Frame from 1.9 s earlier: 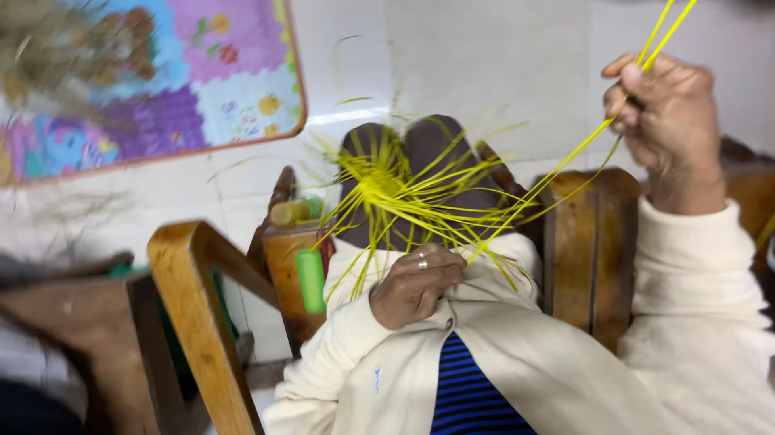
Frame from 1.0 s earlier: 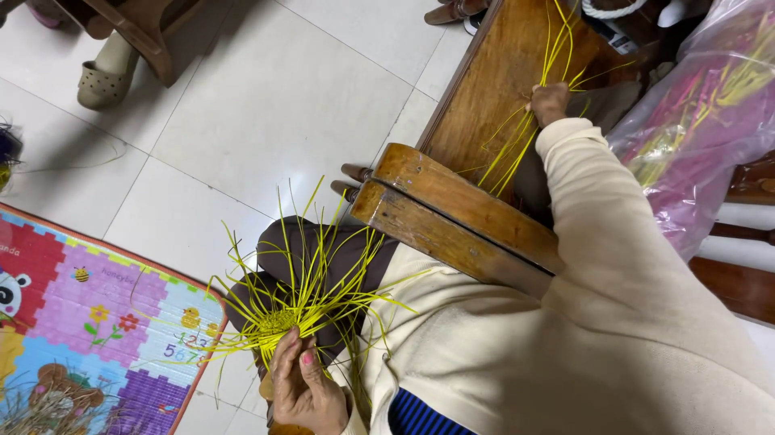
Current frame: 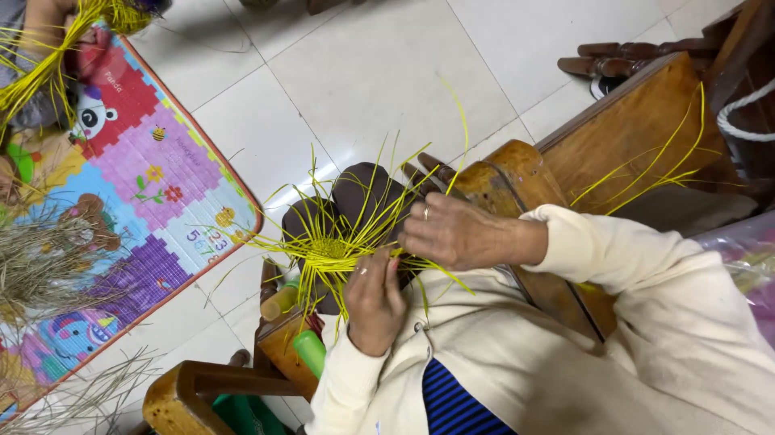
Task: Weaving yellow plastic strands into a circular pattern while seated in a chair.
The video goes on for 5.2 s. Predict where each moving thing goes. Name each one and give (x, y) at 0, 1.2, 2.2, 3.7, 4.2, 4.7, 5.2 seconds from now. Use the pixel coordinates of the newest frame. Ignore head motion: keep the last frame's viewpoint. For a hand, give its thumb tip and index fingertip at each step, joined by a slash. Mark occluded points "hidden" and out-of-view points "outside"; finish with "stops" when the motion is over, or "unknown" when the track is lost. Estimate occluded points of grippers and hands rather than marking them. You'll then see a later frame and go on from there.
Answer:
single yellow plastic strand: (458, 173) (369, 186) (224, 187) (326, 192) (342, 193) (339, 197) (334, 200)
left hand: (393, 261)/(392, 241) (351, 276)/(359, 276) (230, 263)/(240, 266) (311, 254)/(310, 251) (317, 258)/(321, 256) (316, 265)/(317, 256) (313, 259)/(318, 253)
right hand: (422, 243)/(404, 233) (388, 232)/(383, 213) (305, 239)/(309, 254) (322, 261)/(316, 265) (309, 262)/(299, 260) (312, 259)/(293, 258) (300, 259)/(299, 262)

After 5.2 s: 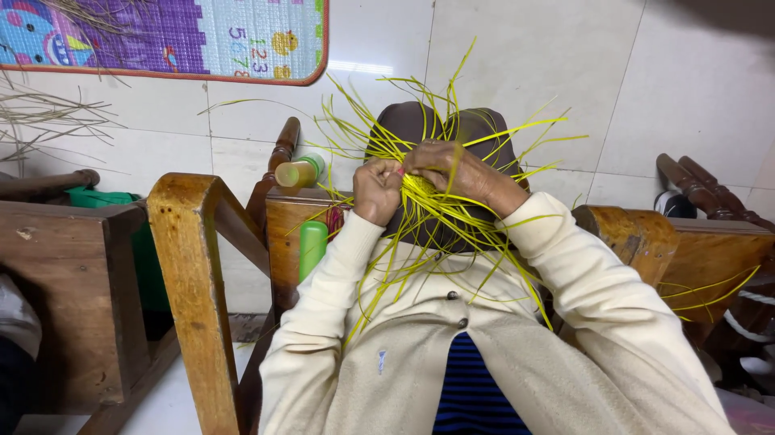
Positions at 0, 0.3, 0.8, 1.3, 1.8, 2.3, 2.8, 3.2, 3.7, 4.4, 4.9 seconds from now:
single yellow plastic strand: (478, 140) (487, 116) (481, 137) (482, 127) (481, 120) (486, 115) (503, 128) (507, 118) hidden hidden hidden
left hand: (397, 172)/(406, 170) (398, 170)/(399, 172) (399, 171)/(403, 174) (397, 170)/(400, 182) (396, 173)/(398, 186) (395, 173)/(399, 186) (402, 173)/(404, 181) (400, 179)/(401, 179) (402, 168)/(405, 176) (402, 170)/(397, 186) (367, 123)/(371, 125)
right hand: (409, 169)/(405, 172) (394, 149)/(398, 150) (418, 184)/(417, 191) (417, 185)/(419, 194) (420, 189)/(424, 196) (421, 191)/(418, 180) (422, 188)/(417, 194) (420, 179)/(409, 188) (420, 177)/(423, 177) (406, 203)/(409, 198) (409, 208)/(407, 191)

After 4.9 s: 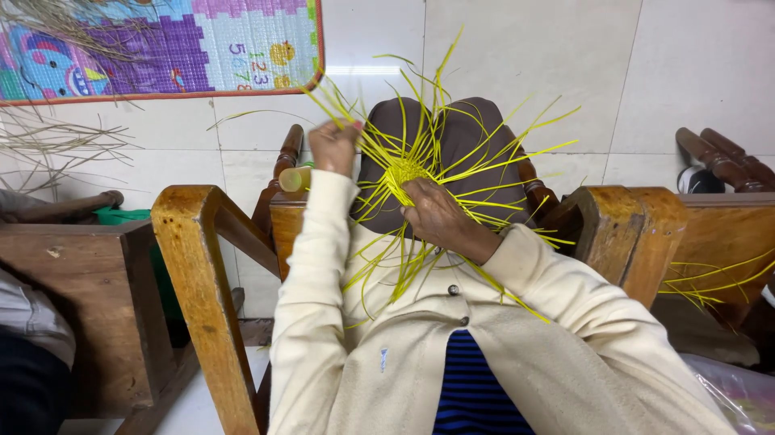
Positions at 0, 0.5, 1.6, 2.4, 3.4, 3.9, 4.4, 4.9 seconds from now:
yellow woven circular piece: (407, 175) (402, 177) (385, 168) (401, 171) (401, 174) (417, 183) stops
single yellow plastic strand: hidden hidden (674, 281) (629, 263) (641, 263) (635, 268) (722, 231) (630, 142)
left hand: (357, 126)/(361, 128) (377, 165)/(372, 172) (392, 171)/(385, 176) (412, 183)/(397, 186) (413, 188)/(403, 191) (450, 194)/(430, 192) (459, 199)/(442, 191) (482, 255)/(482, 243)
right hand: (403, 206)/(400, 190) (404, 206)/(402, 193) (743, 299)/(731, 287) (613, 279)/(614, 282) (676, 267)/(677, 267) (613, 263)/(610, 259) (717, 246)/(715, 242) (510, 251)/(502, 244)

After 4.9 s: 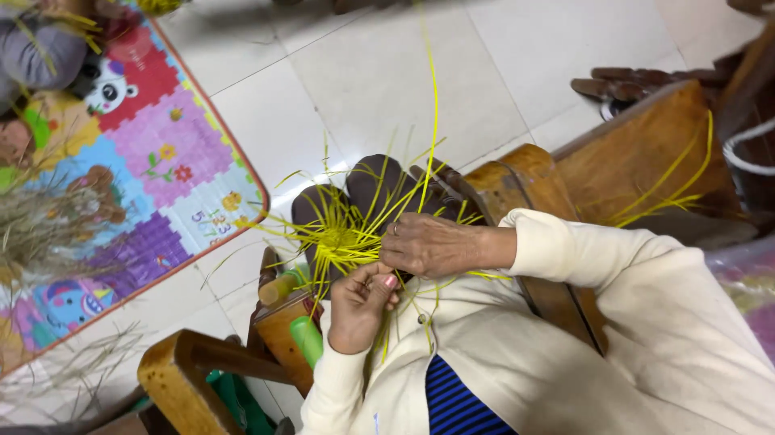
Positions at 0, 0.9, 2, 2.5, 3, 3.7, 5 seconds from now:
single yellow plastic strand: (434, 139) (396, 168) (292, 227) (270, 300) (271, 245) (331, 252) hidden
left hand: (393, 277)/(393, 268) (359, 289)/(368, 289) (252, 272)/(261, 271) (137, 393)/(172, 373) (239, 273)/(256, 284) (311, 245)/(317, 252) (325, 248)/(330, 244)
right hand: (390, 263)/(392, 260) (390, 158)/(393, 158) (333, 249)/(334, 248) (344, 232)/(342, 238) (305, 245)/(284, 239) (307, 246)/(305, 244) (318, 245)/(311, 247)

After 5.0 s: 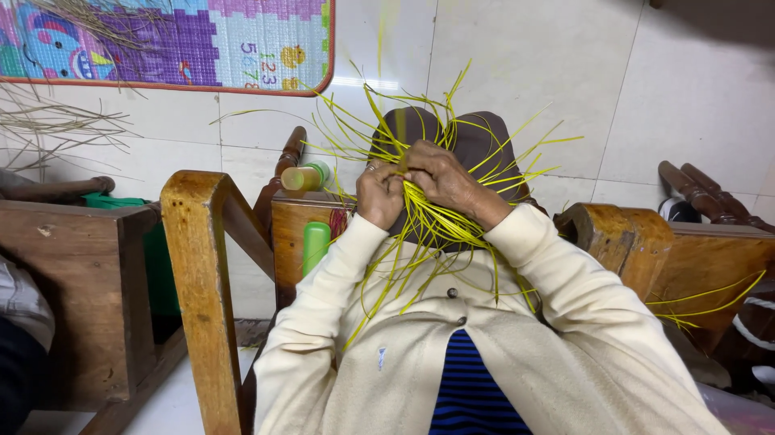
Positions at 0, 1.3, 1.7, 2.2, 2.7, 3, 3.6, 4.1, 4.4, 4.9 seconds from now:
yellow woven circular piece: (413, 190) (429, 186) (428, 186) (417, 171) (386, 164) (410, 171) (423, 176) (426, 179) (423, 176) (417, 176)
left hand: (398, 177)/(404, 175) (417, 180)/(416, 181) (412, 180)/(407, 193) (407, 178)/(405, 180) (373, 169)/(374, 178) (398, 178)/(399, 184) (415, 176)/(412, 171) (410, 180)/(404, 180) (402, 184)/(401, 179) (395, 185)/(401, 182)
right hand: (405, 173)/(397, 170) (434, 209)/(434, 214) (418, 206)/(435, 204) (437, 185)/(431, 181) (430, 163)/(420, 136) (443, 200)/(439, 185) (420, 178)/(415, 171) (354, 243)/(343, 248) (363, 245)/(354, 246) (397, 181)/(390, 171)

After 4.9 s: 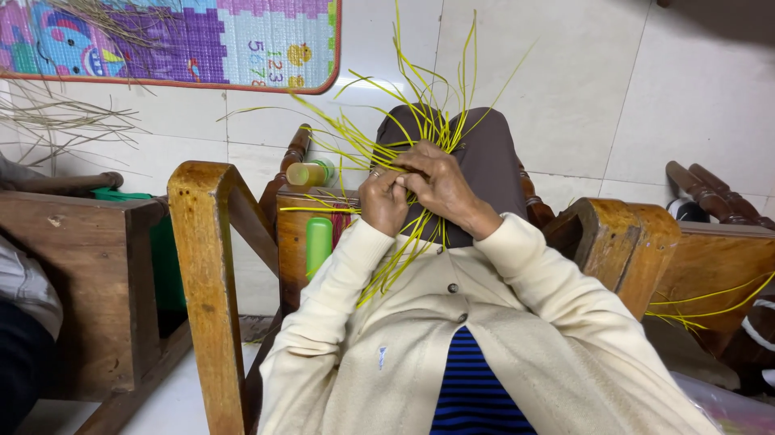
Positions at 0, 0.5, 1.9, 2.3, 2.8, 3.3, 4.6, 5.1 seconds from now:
right hand: (402, 175)/(395, 164) (424, 211)/(422, 215) (424, 183)/(426, 185) (428, 181)/(426, 179) (420, 184)/(423, 187) (419, 184)/(419, 189) (424, 226)/(416, 230) (423, 191)/(426, 189)

